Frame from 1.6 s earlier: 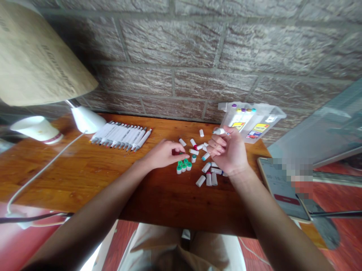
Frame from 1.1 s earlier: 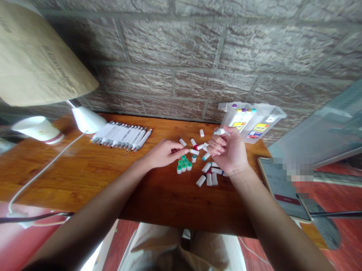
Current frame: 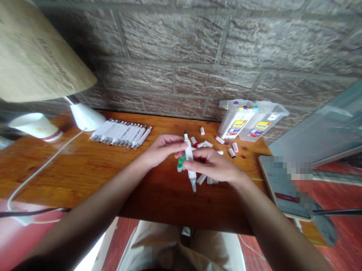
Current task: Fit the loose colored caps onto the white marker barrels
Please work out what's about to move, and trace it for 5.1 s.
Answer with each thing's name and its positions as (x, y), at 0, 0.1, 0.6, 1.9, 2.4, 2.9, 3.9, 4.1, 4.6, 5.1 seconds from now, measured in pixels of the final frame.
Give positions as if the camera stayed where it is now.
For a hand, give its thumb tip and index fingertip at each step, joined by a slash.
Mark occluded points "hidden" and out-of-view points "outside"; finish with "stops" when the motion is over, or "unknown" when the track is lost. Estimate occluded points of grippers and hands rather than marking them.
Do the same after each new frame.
white dual-tip marker barrel: (190, 161) (186, 160) (178, 148) (185, 154) (187, 155) (185, 156) (184, 156) (185, 158) (182, 159) (182, 159)
left hand: (190, 146)/(184, 153) (187, 144)/(182, 150) (177, 132)/(177, 138) (187, 153)/(187, 147) (187, 148)/(192, 146) (186, 153)/(189, 148) (187, 154)/(188, 149) (186, 150)/(192, 147) (187, 156)/(188, 150) (187, 157)/(184, 151)
right hand: (182, 165)/(182, 170) (183, 161)/(185, 171) (221, 122)/(229, 145) (181, 164)/(182, 156) (184, 157)/(178, 155) (182, 162)/(178, 158) (182, 164)/(180, 158) (183, 163)/(178, 159) (182, 165)/(178, 159) (182, 165)/(179, 160)

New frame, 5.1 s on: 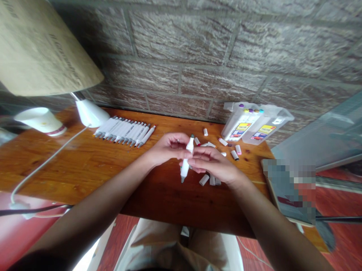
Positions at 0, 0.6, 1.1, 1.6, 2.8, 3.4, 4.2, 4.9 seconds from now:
white dual-tip marker barrel: (187, 158) (188, 158) (190, 155) (190, 152) (195, 148) (195, 150) (198, 149) (199, 149)
left hand: (193, 157)/(189, 151) (194, 158)/(189, 151) (192, 149)/(196, 146) (193, 144)/(195, 141) (195, 146)/(198, 141) (195, 141)/(197, 147) (193, 153)/(202, 138) (194, 154)/(201, 141)
right hand: (187, 165)/(184, 159) (185, 166)/(180, 159) (189, 159)/(182, 154) (189, 159)/(183, 151) (196, 147)/(188, 148) (194, 151)/(186, 152) (200, 140)/(190, 149) (201, 138)/(199, 156)

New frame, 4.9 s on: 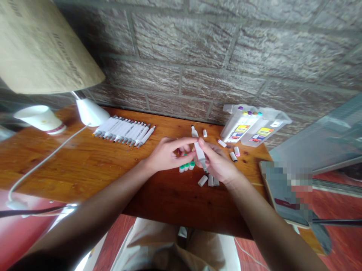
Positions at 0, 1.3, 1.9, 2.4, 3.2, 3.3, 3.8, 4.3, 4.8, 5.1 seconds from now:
white dual-tip marker barrel: (199, 149) (196, 150) (186, 138) (191, 141) (201, 138) (201, 138) (202, 142) (199, 147) (199, 148) (197, 150)
left hand: (193, 154)/(201, 142) (194, 152)/(197, 146) (194, 145)/(193, 138) (195, 149)/(187, 147) (197, 149)/(196, 143) (197, 148)/(197, 142) (200, 155)/(199, 150) (202, 157)/(198, 156) (201, 158)/(199, 156) (201, 161)/(198, 157)
right hand: (201, 138)/(198, 156) (192, 145)/(193, 154) (200, 137)/(200, 151) (190, 151)/(191, 141) (199, 143)/(200, 137) (199, 142)/(201, 137) (201, 139)/(202, 135) (201, 143)/(199, 138) (200, 146)/(199, 141) (197, 148)/(198, 144)

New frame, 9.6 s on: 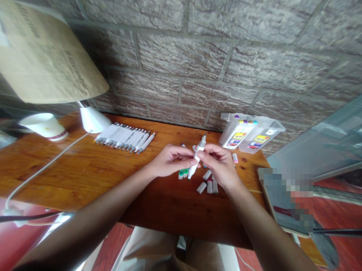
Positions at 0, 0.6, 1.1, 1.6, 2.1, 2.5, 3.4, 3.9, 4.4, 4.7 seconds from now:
white dual-tip marker barrel: (197, 157) (196, 161) (196, 153) (197, 153) (197, 149) (198, 150) (197, 148) (197, 153) stops
left hand: (199, 165)/(200, 162) (199, 163)/(198, 166) (200, 160)/(196, 159) (199, 161)/(195, 159) (197, 156)/(195, 151) (197, 158)/(194, 154) (196, 157)/(195, 153) (197, 159)/(196, 158) stops
right hand: (197, 154)/(195, 152) (195, 151)/(194, 152) (196, 152)/(195, 148) (197, 153)/(197, 149) (198, 151)/(199, 144) stops

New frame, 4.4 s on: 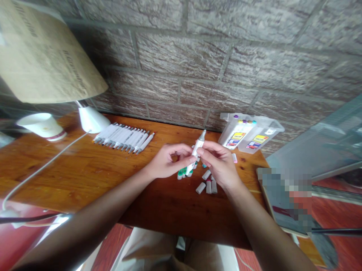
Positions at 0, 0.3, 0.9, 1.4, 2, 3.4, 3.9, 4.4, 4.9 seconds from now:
white dual-tip marker barrel: (196, 152) (195, 153) (196, 153) (198, 153) (198, 152) (209, 150) (202, 155) (203, 152) (197, 162)
left hand: (196, 160)/(194, 160) (196, 160)/(194, 159) (197, 162)/(195, 160) (197, 161)/(196, 159) (198, 163)/(197, 162) (190, 163)/(185, 164) (186, 147)/(178, 153) (182, 168)/(184, 167) (183, 172)/(185, 171)
right hand: (197, 152)/(197, 145) (197, 152)/(197, 145) (197, 153)/(197, 147) (197, 151)/(197, 149) (196, 151)/(196, 147) (207, 144)/(204, 149) (200, 150)/(196, 152) (200, 147)/(197, 152) (194, 166)/(192, 160)

